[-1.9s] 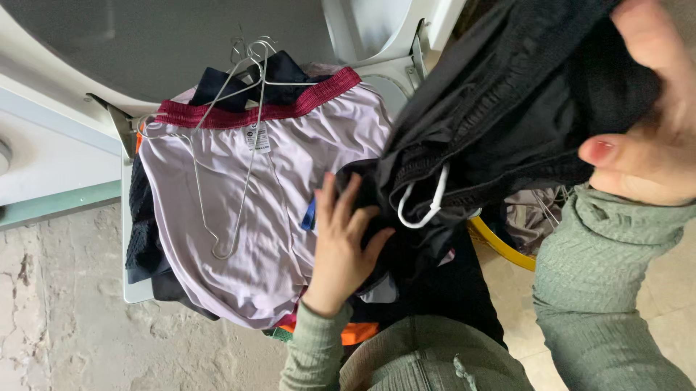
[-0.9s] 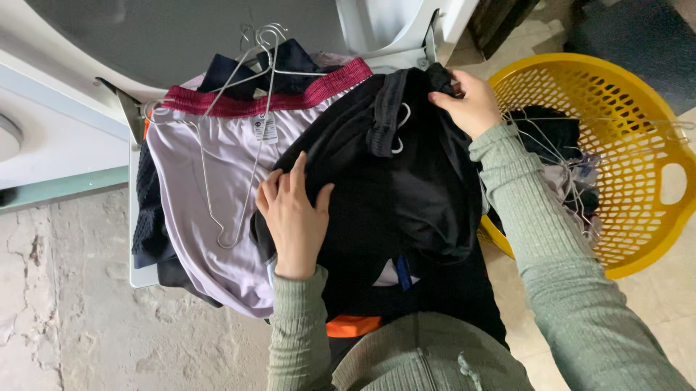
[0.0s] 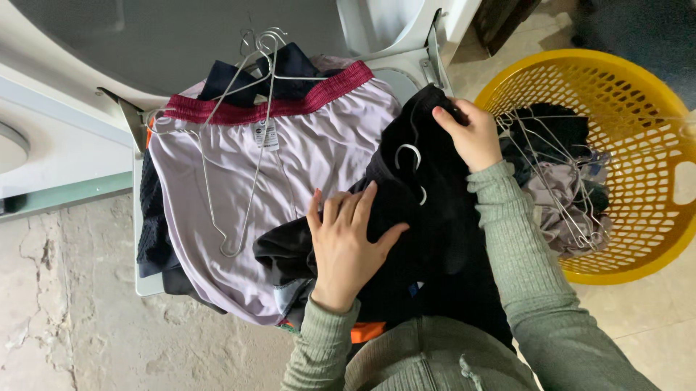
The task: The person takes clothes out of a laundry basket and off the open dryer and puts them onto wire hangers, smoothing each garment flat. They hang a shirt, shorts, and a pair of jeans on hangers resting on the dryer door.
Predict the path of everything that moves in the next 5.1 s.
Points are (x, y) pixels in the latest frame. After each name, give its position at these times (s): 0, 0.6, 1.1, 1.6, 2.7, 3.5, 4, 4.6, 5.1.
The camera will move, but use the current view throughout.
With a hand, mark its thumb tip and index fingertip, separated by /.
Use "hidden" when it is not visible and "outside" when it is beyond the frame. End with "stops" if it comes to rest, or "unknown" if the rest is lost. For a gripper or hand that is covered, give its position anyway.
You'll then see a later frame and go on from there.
black drawstring shorts: (397, 212) (376, 224) (371, 218) (377, 220) (388, 217) (416, 239) (384, 252) (326, 237) (311, 189)
white wire hanger: (234, 147) (234, 147) (221, 131) (233, 138) (371, 98) (341, 176) (352, 170) (297, 138) (272, 73)
left hand: (395, 223)/(371, 192) (234, 201)/(214, 195) (213, 214)/(212, 208) (207, 207)/(200, 176) (341, 125)/(347, 129) (322, 196)/(332, 195) (319, 193)/(314, 179) (189, 210)/(181, 205) (182, 112)/(152, 104)
right hand: (437, 112)/(441, 100) (430, 132)/(433, 119) (432, 134)/(437, 117) (440, 141)/(444, 122) (459, 134)/(459, 121) (515, 146)/(515, 137) (450, 169)/(456, 154) (396, 154)/(397, 109) (346, 85)/(335, 62)

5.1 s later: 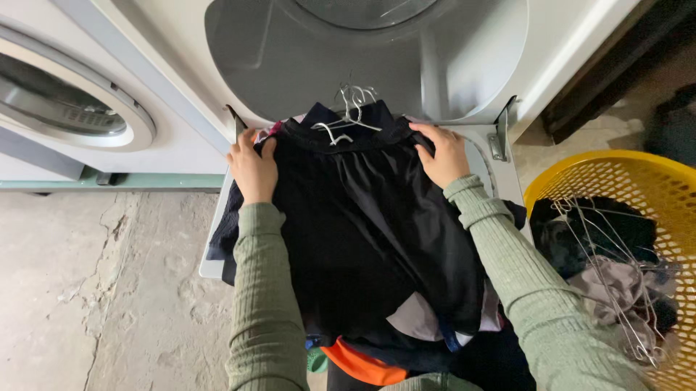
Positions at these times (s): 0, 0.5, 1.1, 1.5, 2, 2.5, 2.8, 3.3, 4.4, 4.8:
black drawstring shorts: (364, 228) (370, 226) (367, 227) (359, 236) (356, 209) stops
white wire hanger: outside outside outside outside outside outside outside outside (690, 224) (588, 227)
left hand: (272, 138)/(252, 127) (277, 141)/(263, 135) (277, 146)/(262, 138) (285, 151)/(264, 134) (363, 218)/(362, 193) (375, 267)/(359, 220) (422, 282)/(420, 238) (458, 285)/(461, 242) (468, 279)/(466, 234) (467, 274)/(473, 252)
right hand: (416, 145)/(412, 123) (417, 146)/(411, 125) (418, 155)/(410, 128) (410, 162)/(416, 136) (437, 296)/(456, 240) (436, 275)/(473, 222) (454, 278)/(483, 233) (612, 273)/(643, 279) outside outside

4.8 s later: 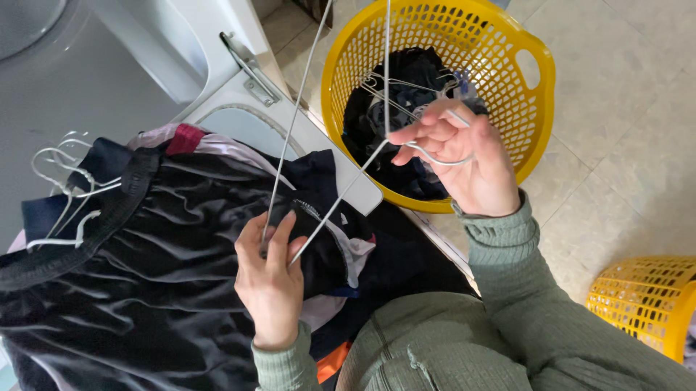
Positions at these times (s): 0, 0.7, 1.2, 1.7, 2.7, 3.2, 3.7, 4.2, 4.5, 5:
white wire hanger: (343, 125) (217, 184) (227, 174) (205, 187) (165, 208) stops
lilac and white T-shirt: (442, 139) (442, 139) (445, 125) (445, 136) (348, 207) (293, 236) (235, 234) (217, 221) (220, 226) (275, 265)
left hand: (302, 235)/(288, 217) (190, 287)/(167, 278) (238, 248)/(211, 240) (225, 269)/(206, 270) (264, 289)/(262, 270) (186, 291)/(172, 281) (131, 308)/(105, 302) (207, 268)/(161, 256) (218, 273)/(195, 257) (254, 354)/(272, 334)
right hand: (487, 113)/(429, 117) (405, 162)/(415, 139) (421, 150)/(431, 125) (473, 109)/(472, 100) (331, 245)/(326, 210) (399, 194)/(378, 162) (376, 48)/(361, 39) (300, 238)/(289, 222) (349, 156)/(343, 152) (345, 216)/(321, 202)

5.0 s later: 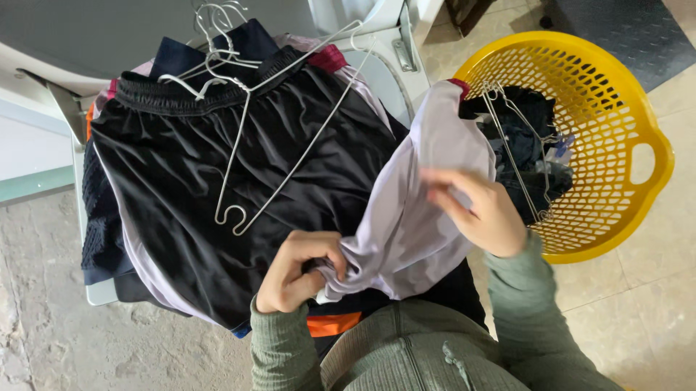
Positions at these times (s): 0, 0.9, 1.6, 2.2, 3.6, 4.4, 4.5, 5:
lilac and white T-shirt: (419, 212) (411, 220) (455, 186) (411, 217) (411, 230) (482, 182) (440, 182) (426, 205)
left hand: (311, 282)/(334, 274) (367, 243)/(350, 210) (311, 209)/(301, 194) (362, 232)/(353, 221) (386, 259)/(390, 217) (360, 166)/(360, 159) (326, 171)/(326, 165) (327, 254)/(330, 230)
right hand: (433, 208)/(421, 184) (451, 193)/(459, 168) (558, 195)/(577, 185) (451, 161)/(461, 140) (501, 214)/(488, 199) (627, 175)/(611, 182) (574, 173)/(567, 183) (544, 170)/(551, 153)

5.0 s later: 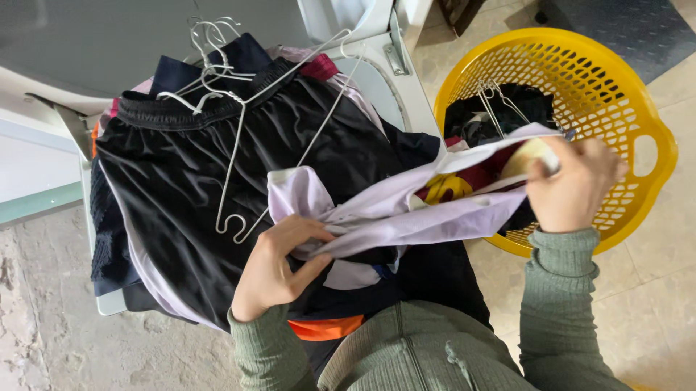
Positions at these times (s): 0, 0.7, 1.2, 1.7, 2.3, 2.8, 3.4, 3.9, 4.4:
white wire hanger: (280, 122) (286, 130) (333, 187) (477, 214) (491, 162) (542, 150) (577, 153) (577, 167) (503, 196)
lilac and white T-shirt: (419, 206) (396, 220) (400, 223) (400, 229) (412, 225) (429, 227) (454, 218) (446, 220) (442, 229)
left hand: (321, 258)/(323, 234) (241, 201)/(232, 198) (265, 256)/(267, 240) (375, 247)/(382, 236) (373, 211)/(377, 211) (450, 239)/(452, 228) (347, 201)/(355, 195) (310, 188)/(309, 194) (334, 198)/(308, 166)
right hand: (537, 167)/(542, 149) (550, 175)/(553, 140) (569, 180)/(561, 145) (543, 198)/(541, 182) (585, 161)/(588, 169) (638, 166)/(629, 173) (685, 174)/(673, 180) (665, 176)/(654, 180) (589, 177)/(595, 183)

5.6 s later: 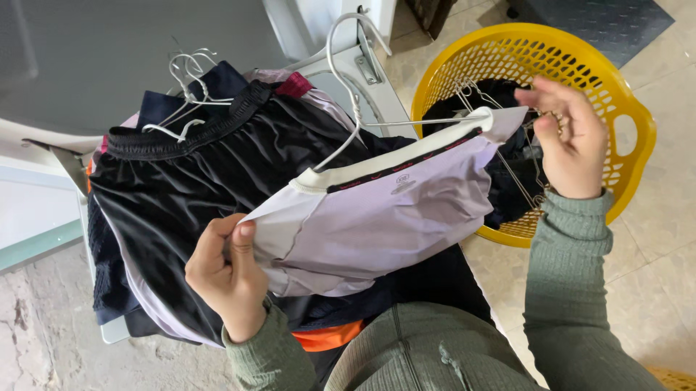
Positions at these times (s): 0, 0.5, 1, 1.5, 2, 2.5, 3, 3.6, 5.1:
white wire hanger: (364, 141) (349, 139) (349, 133) (281, 162) (162, 77) (193, 104) stops
lilac and white T-shirt: (381, 212) (373, 213) (371, 216) (324, 268) (258, 206) (248, 204) (247, 197) (250, 199) (285, 194)
white wire hanger: (506, 147) (506, 147) (506, 147) (506, 147) (506, 147) (506, 147) (506, 147) (506, 147) (525, 134)
left hand: (243, 216)/(245, 222) (231, 225)/(243, 217) (216, 275)/(200, 205) (164, 367)/(172, 334) (30, 184)/(55, 209) (237, 234)/(224, 221) (277, 271)/(279, 261) (342, 257)/(318, 205) (370, 216)/(355, 171)
right hand: (529, 118)/(539, 88) (510, 115)/(494, 108) (520, 95)/(505, 108) (454, 99)/(435, 111) (303, 73)/(306, 71) (374, 186)/(385, 170) (375, 262)/(372, 246) (355, 287)/(351, 273) (568, 160)/(563, 163)

